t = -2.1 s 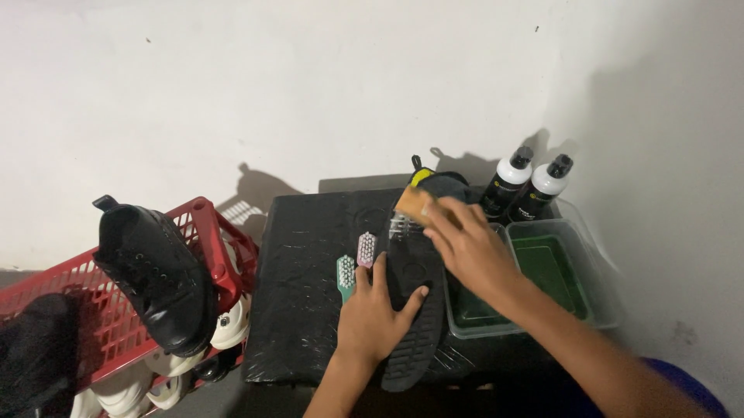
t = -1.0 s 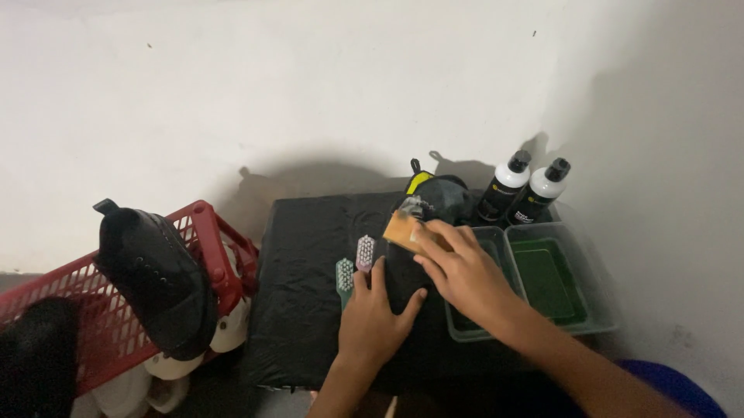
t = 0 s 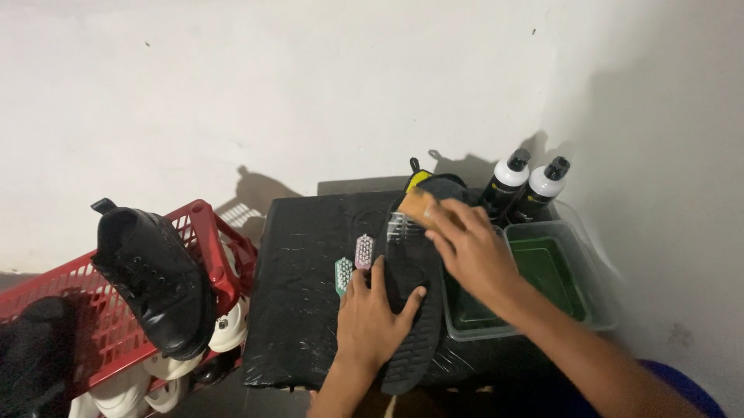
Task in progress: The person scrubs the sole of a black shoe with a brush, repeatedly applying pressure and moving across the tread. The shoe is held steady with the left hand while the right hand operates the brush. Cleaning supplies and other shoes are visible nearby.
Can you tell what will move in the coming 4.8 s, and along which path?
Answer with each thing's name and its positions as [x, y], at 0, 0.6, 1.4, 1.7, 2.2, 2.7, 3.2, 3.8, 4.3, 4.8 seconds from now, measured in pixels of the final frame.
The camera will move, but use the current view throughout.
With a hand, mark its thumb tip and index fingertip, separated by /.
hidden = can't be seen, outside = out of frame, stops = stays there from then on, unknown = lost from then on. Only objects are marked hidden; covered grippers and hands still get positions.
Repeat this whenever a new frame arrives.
wooden scrub brush: [425, 211] [423, 215] [427, 210] [420, 215] [424, 216] [418, 226] [428, 208] [417, 210] [414, 223] [420, 215]
right hand: [430, 237]/[428, 202] [430, 239]/[427, 208] [433, 234]/[431, 206] [426, 241]/[423, 206] [431, 242]/[428, 208] [425, 249]/[418, 217] [436, 232]/[431, 200] [422, 235]/[417, 200] [422, 248]/[414, 215] [428, 239]/[423, 203]

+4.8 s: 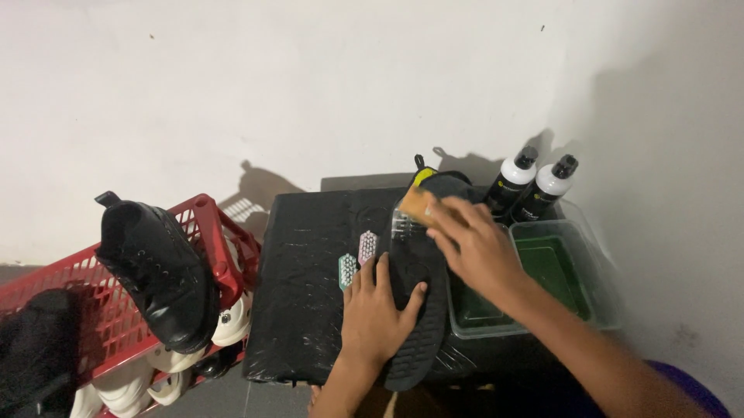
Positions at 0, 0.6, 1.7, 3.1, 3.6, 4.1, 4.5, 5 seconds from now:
left hand: [423, 286]/[386, 255] [422, 286]/[386, 256] [417, 286]/[384, 250] [403, 289]/[382, 252] stops
right hand: [432, 236]/[429, 200] [427, 248]/[424, 219] [430, 242]/[425, 209] [437, 225]/[436, 195] [426, 247]/[421, 214] [436, 230]/[434, 196] [437, 231]/[436, 196] [429, 245]/[426, 214]

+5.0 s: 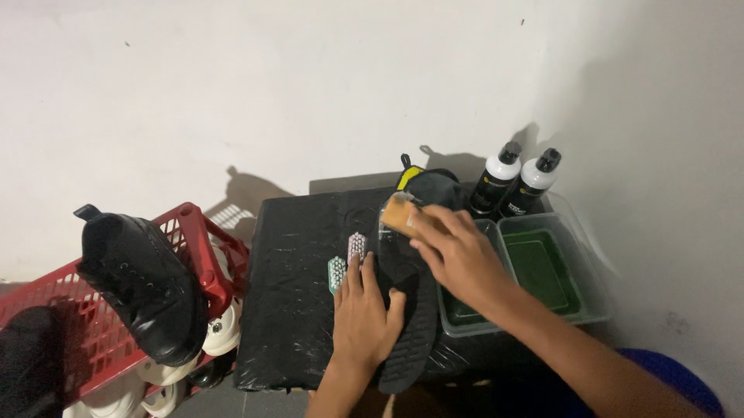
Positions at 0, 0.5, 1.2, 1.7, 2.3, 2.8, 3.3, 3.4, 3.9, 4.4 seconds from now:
wooden scrub brush: [408, 219] [419, 205] [420, 204] [409, 221] [422, 206] [412, 219] [420, 205] [410, 218] [410, 213] [417, 212]
left hand: [394, 289]/[371, 255] [394, 290]/[373, 256] [394, 289]/[372, 256] [395, 290]/[372, 257] [395, 291]/[371, 258] [393, 291]/[374, 274] [394, 292]/[375, 272] [395, 293]/[376, 276] [394, 292]/[376, 272] [395, 292]/[379, 279]
right hand: [416, 244]/[412, 213] [425, 230]/[424, 195] [427, 230]/[423, 196] [417, 248]/[412, 219] [427, 233]/[423, 200] [419, 246]/[415, 212] [426, 230]/[423, 195] [417, 246]/[412, 211] [419, 239]/[413, 205] [422, 237]/[420, 204]

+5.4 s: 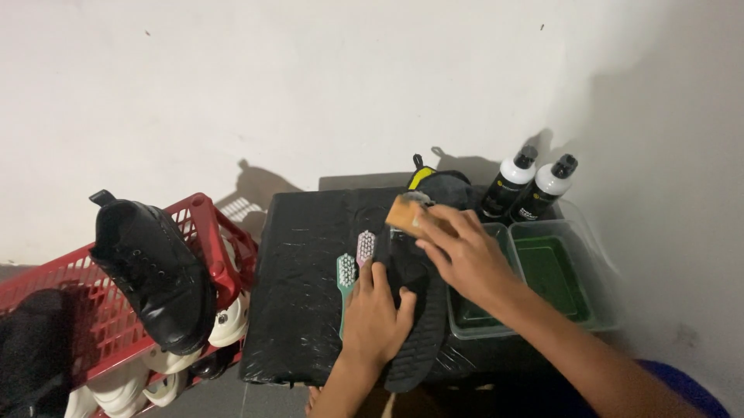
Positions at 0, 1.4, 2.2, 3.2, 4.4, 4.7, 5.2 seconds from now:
wooden scrub brush: [415, 221] [423, 206] [415, 225] [422, 232] [424, 238] [421, 243] [412, 254]
right hand: [422, 245]/[415, 212] [430, 233]/[427, 194] [421, 251]/[415, 217] [434, 260]/[424, 226] [437, 262]/[424, 234] [436, 264]/[423, 240] [426, 273]/[413, 250]

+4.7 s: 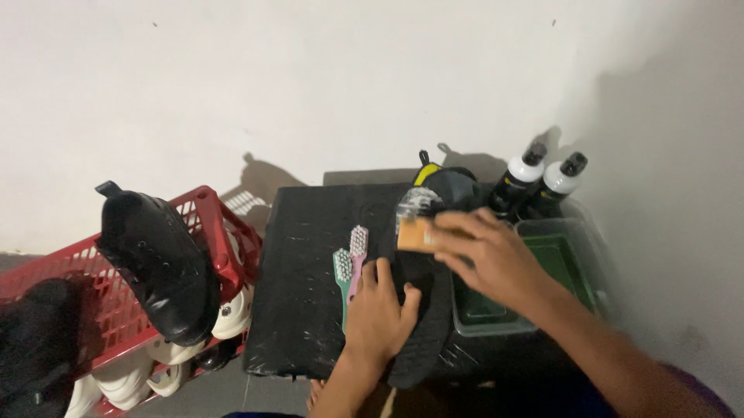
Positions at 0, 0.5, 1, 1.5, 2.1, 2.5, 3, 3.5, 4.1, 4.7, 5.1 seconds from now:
wooden scrub brush: [427, 237] [417, 248] [426, 227] [428, 235] [420, 245] [429, 236] [425, 248] [423, 245] [422, 248] [422, 247] [421, 254]
right hand: [441, 258]/[429, 234] [432, 267]/[418, 244] [439, 249]/[430, 223] [442, 258]/[430, 233] [436, 267]/[422, 247] [441, 257]/[431, 230] [440, 271]/[426, 245] [438, 269]/[425, 247] [437, 272]/[422, 247] stops

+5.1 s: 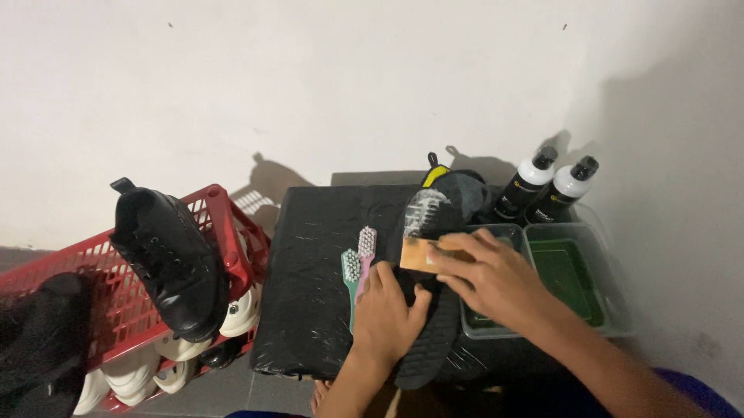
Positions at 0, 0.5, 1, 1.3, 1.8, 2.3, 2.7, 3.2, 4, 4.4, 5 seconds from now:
wooden scrub brush: [430, 257] [448, 224] [438, 228] [440, 210] [432, 209] [441, 200] [437, 219] [451, 218] [468, 212] [451, 236] [447, 232]
right hand: [443, 276]/[430, 254] [460, 246]/[452, 221] [450, 253]/[436, 221] [448, 237]/[439, 204] [440, 236]/[431, 204] [447, 227]/[441, 190] [448, 245]/[436, 214] [459, 248]/[452, 214] [477, 241]/[469, 210] [462, 266]/[451, 231] [456, 263]/[445, 227]

